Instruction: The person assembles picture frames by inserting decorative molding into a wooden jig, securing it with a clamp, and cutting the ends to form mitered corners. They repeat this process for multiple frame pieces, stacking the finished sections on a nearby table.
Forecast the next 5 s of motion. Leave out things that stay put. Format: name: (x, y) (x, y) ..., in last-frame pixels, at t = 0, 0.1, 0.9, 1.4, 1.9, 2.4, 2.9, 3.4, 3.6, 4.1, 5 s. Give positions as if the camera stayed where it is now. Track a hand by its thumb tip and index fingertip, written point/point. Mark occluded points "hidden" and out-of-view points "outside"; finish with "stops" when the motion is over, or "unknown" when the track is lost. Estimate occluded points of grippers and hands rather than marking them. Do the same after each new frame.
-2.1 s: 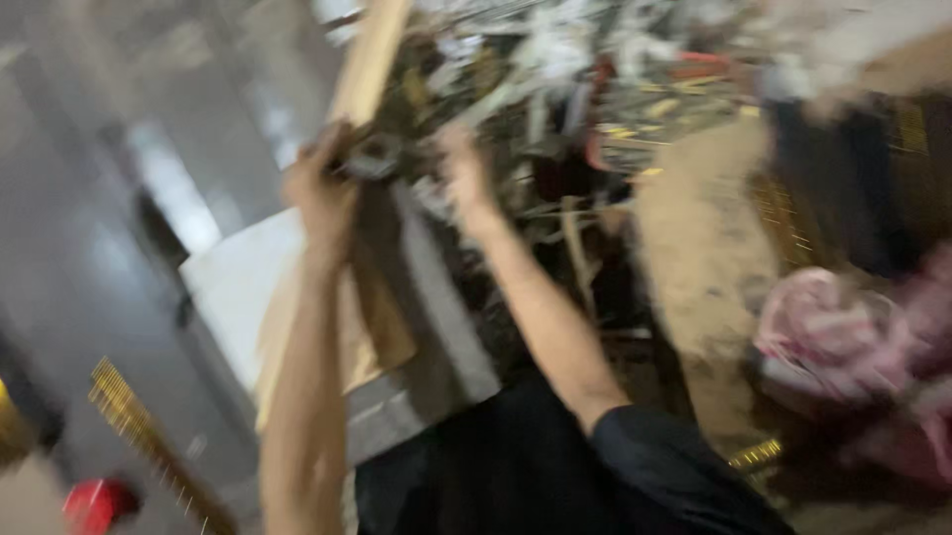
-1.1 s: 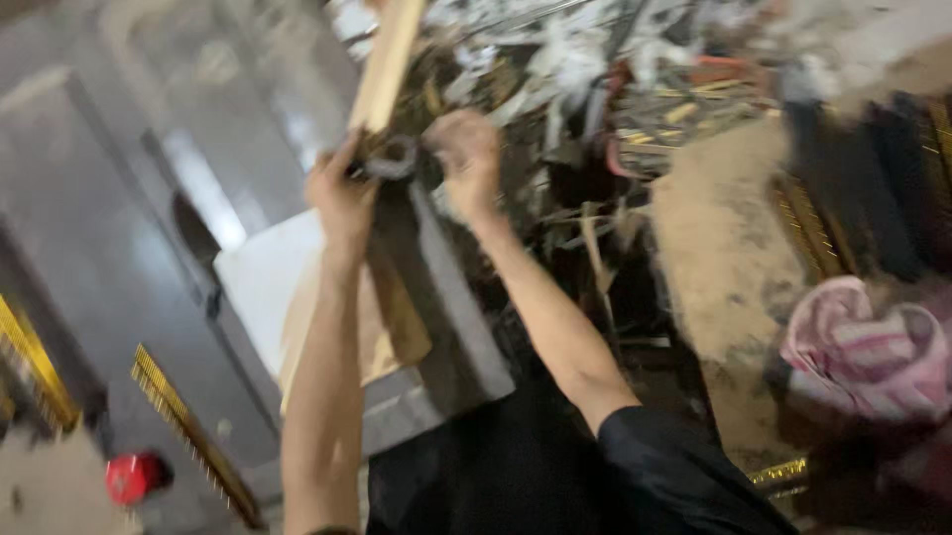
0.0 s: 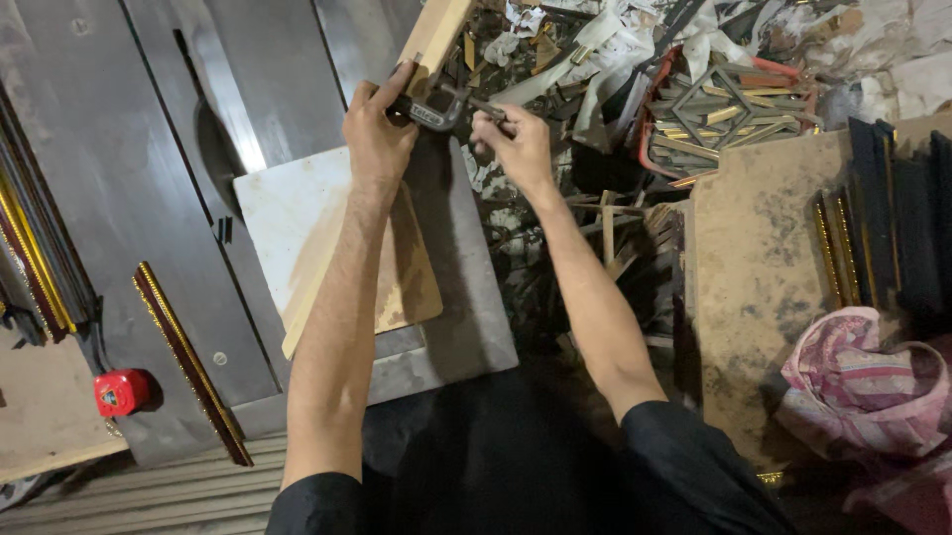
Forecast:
black metal C-clamp: (433, 108) (430, 116) (433, 109) (429, 114) (416, 89) (413, 94) (411, 99) (437, 99) (425, 85) (399, 95) (437, 69)
left hand: (408, 122)/(404, 62) (409, 118)/(405, 63) (407, 123)/(402, 60) (413, 125)/(405, 64) (414, 117)/(377, 53) (415, 117)/(391, 55) (411, 106)/(385, 49) (419, 117)/(400, 52) (412, 100)/(391, 43) (408, 97)/(377, 52) (427, 88)/(406, 34)
right hand: (484, 125)/(483, 105) (493, 114)/(486, 107) (513, 102)/(503, 73) (468, 149)/(456, 109) (447, 101)/(442, 77) (445, 122)/(456, 84) (476, 113)/(478, 138) (485, 113)/(480, 137) (477, 111)/(475, 110) (483, 128)/(467, 108) (504, 70)/(499, 70)

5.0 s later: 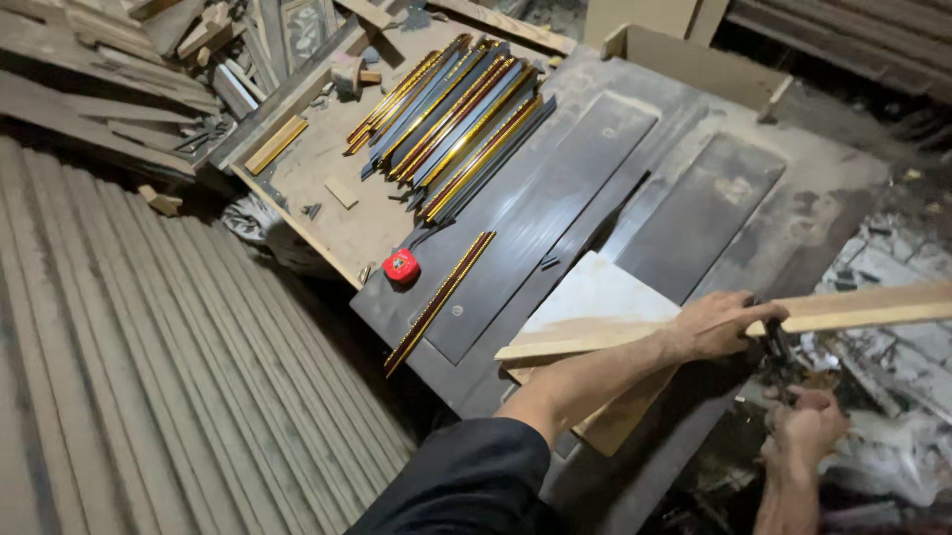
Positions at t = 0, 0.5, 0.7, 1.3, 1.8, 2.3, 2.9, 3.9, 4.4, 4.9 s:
black metal C-clamp: (775, 345) (778, 356) (792, 353) (764, 342) (758, 354) (771, 322) (774, 284) (785, 296) stops
wooden miter jig with diagonal fence: (602, 342) (602, 342) (602, 342) (602, 342) (602, 342) (615, 330) (607, 291) (592, 292) (599, 289) (600, 288)
red tape measure: (400, 266) (400, 266) (400, 266) (400, 266) (400, 266) (400, 266) (400, 266) (410, 217) (344, 176) (343, 184)
gold and maroon molding strip: (440, 302) (440, 302) (440, 302) (440, 302) (440, 302) (440, 302) (456, 247) (463, 334) stops
left hand: (751, 344)/(783, 312) (762, 353)/(796, 327) (772, 344)/(808, 316) (743, 344)/(782, 316) (740, 346)/(776, 320) (693, 354)/(707, 326) (425, 275)/(420, 262) (426, 244)/(432, 215) (362, 190)/(357, 180) (480, 119)/(469, 101)
right hand: (799, 391)/(796, 387) (820, 403)/(813, 403) (822, 392)/(819, 397) (733, 400)/(746, 405) (763, 398)/(746, 416) (802, 428)/(805, 414) (613, 301)/(609, 282) (607, 316)/(611, 297) (615, 322)/(614, 301) (618, 320)/(618, 298)

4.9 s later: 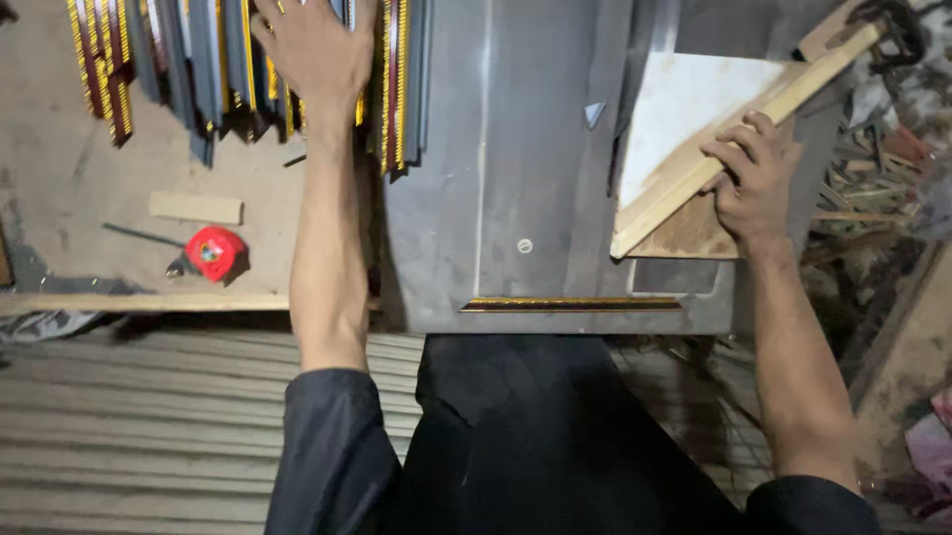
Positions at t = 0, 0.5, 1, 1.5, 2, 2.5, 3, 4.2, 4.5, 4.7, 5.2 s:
black metal C-clamp: (892, 30) (892, 30) (892, 30) (892, 30) (892, 30) (906, 11) outside hidden hidden outside outside
wooden miter jig with diagonal fence: (702, 156) (686, 151) (686, 148) (692, 146) (690, 155) (686, 138) (706, 132) (674, 144) (716, 66) (705, 136) (700, 137)
gold and maroon molding strip: hidden hidden (414, 106) (386, 51) (697, 154) (723, 113) (745, 100) (659, 301) stops
gold and maroon molding strip: hidden hidden hidden hidden hidden hidden (446, 59) (691, 127) (695, 56) (723, 114) (644, 284)
left hand: outside (396, 87)/(377, 71) (304, 157)/(322, 134) (359, 85)/(354, 64) (606, 226)/(601, 211) (598, 219)/(588, 213) (452, 132)/(429, 109) (603, 218)/(584, 220) (473, 140)/(429, 109) (456, 145)/(425, 142) (438, 154)/(423, 132)
right hand: (710, 172)/(705, 150) (700, 162)/(693, 140) (707, 159)/(699, 135) (701, 160)/(698, 134) (653, 200)/(650, 162) (666, 172)/(644, 160) (698, 162)/(688, 132) (660, 201)/(649, 158) (686, 87)/(670, 68) (695, 168)/(681, 145) (619, 283)/(614, 264)

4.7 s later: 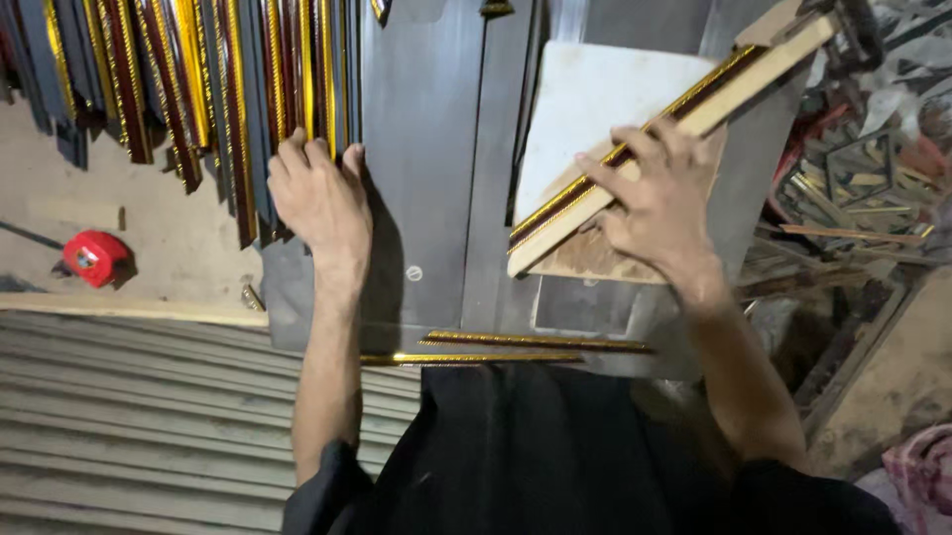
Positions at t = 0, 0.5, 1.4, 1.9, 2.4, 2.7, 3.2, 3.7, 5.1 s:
black metal C-clamp: (851, 33) (826, 30) (817, 25) (811, 22) (836, 32) (852, 39) (839, 46) (825, 53) hidden
wooden miter jig with diagonal fence: (622, 163) (616, 164) (604, 172) (605, 159) (605, 167) (609, 167) (626, 144) (622, 188) (643, 132)
gold and maroon molding strip: (632, 146) (547, 319) (560, 338) stops
gold and maroon molding strip: hidden (326, 71) (621, 154) (619, 139) (533, 314) (564, 331) stops
gold and maroon molding strip: hidden hidden hidden (334, 100) (475, 172) (603, 154) (620, 134) (634, 178) (565, 329)
gold and maroon molding strip: hidden hidden hidden hidden hidden hidden hidden (334, 94) (640, 107)
left hand: (356, 154)/(318, 151) (333, 165)/(310, 141) (513, 248)/(502, 242) (354, 197)/(317, 185) (420, 255)/(409, 240) (492, 258)/(483, 242) (461, 215)/(448, 216) (342, 177)/(331, 170) (376, 188)/(337, 170)
right hand: (608, 199)/(591, 174) (525, 314)/(520, 295) (591, 228)/(584, 192) (579, 187)/(559, 164) (515, 303)/(512, 276) (572, 174)/(578, 166) (612, 153)/(588, 130) (603, 231)/(594, 212) (587, 161)/(573, 138)

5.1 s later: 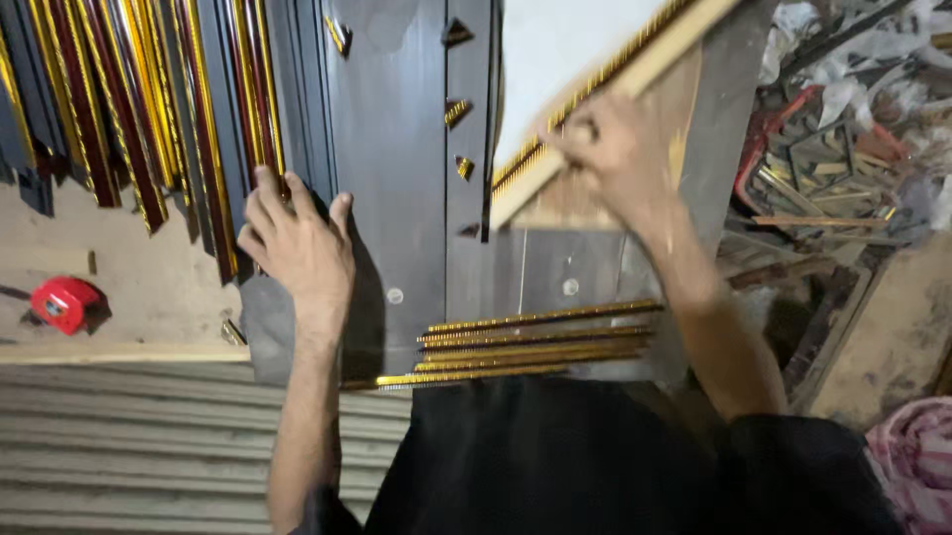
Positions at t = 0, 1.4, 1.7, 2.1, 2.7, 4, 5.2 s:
wooden miter jig with diagonal fence: (598, 111) (533, 154) (584, 81) (565, 152) (565, 152) (565, 152) (603, 105)
gold and maroon molding strip: (592, 86) (522, 324) (522, 324) (522, 324) hidden hidden hidden
gold and maroon molding strip: (256, 89) (540, 139) (546, 77) (602, 155) (514, 281) (514, 281) hidden
gold and maroon molding strip: hidden hidden hidden (293, 93) (564, 140) (552, 253) (546, 306)
gold and maroon molding strip: hidden hidden hidden hidden hidden (251, 93) (568, 102)
left hand: (337, 193)/(293, 178) (459, 238)/(452, 234) (377, 194)/(345, 180) (310, 182)/(292, 187) (473, 261)/(463, 246) (256, 180)/(234, 175) (399, 199)/(374, 191)
right hand: (548, 146)/(530, 124) (525, 216)/(511, 176) (566, 101)/(543, 84) (547, 203)/(547, 193) (515, 190)/(522, 184) (522, 252)/(502, 246) (563, 135)/(538, 111)

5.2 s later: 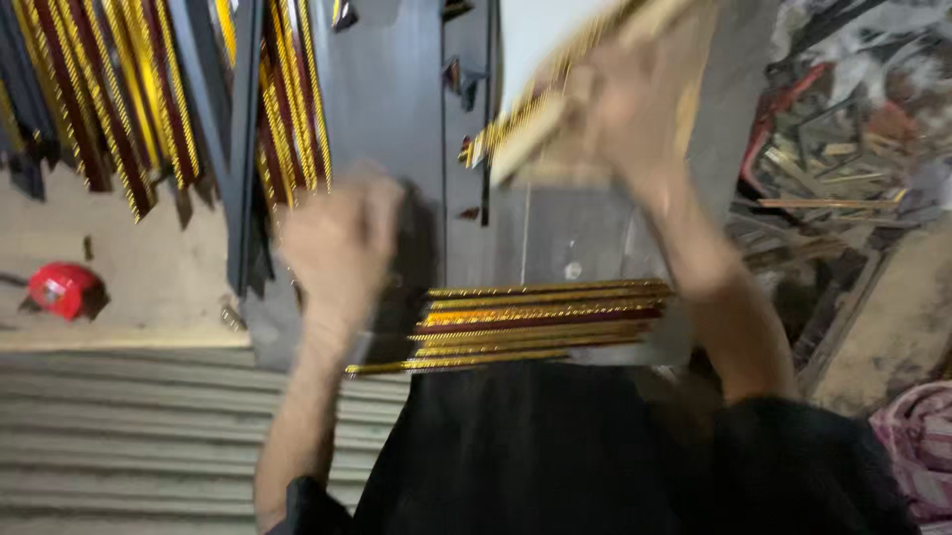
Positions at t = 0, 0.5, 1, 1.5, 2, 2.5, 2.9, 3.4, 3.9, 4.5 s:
wooden miter jig with diagonal fence: (595, 74) (539, 140) (539, 140) (531, 144) (543, 142) (528, 123) (530, 134) (547, 54) (513, 151) (513, 151)
gold and maroon molding strip: (558, 74) (543, 200) (518, 282) (518, 282) (518, 282) hidden hidden hidden hidden hidden
gold and maroon molding strip: (245, 141) (182, 163) (530, 117) (532, 119) (543, 122) (561, 260) (561, 260) (561, 260) hidden hidden
gold and maroon molding strip: hidden hidden hidden hidden (194, 108) (472, 217) (534, 110) (516, 27) (564, 219) (472, 270)
gold and maroon molding strip: hidden hidden hidden hidden hidden hidden hidden (175, 107) (184, 86) (115, 137)
left hand: (389, 188)/(362, 181) (185, 228)/(178, 221) (441, 239)/(429, 213) (433, 229)/(420, 232) (235, 203)/(215, 204) (410, 252)/(406, 234) (447, 224)/(433, 232) (260, 186)/(215, 185) (237, 188)/(210, 184) (253, 265)/(222, 253)
right hand: (555, 109)/(527, 86) (512, 208)/(507, 205) (491, 164)/(491, 151) (515, 173)/(483, 156) (541, 181)/(524, 162) (471, 233)/(451, 226) (535, 135)/(538, 98) (525, 89)/(499, 71) (533, 228)/(520, 225) (491, 268)/(491, 249)

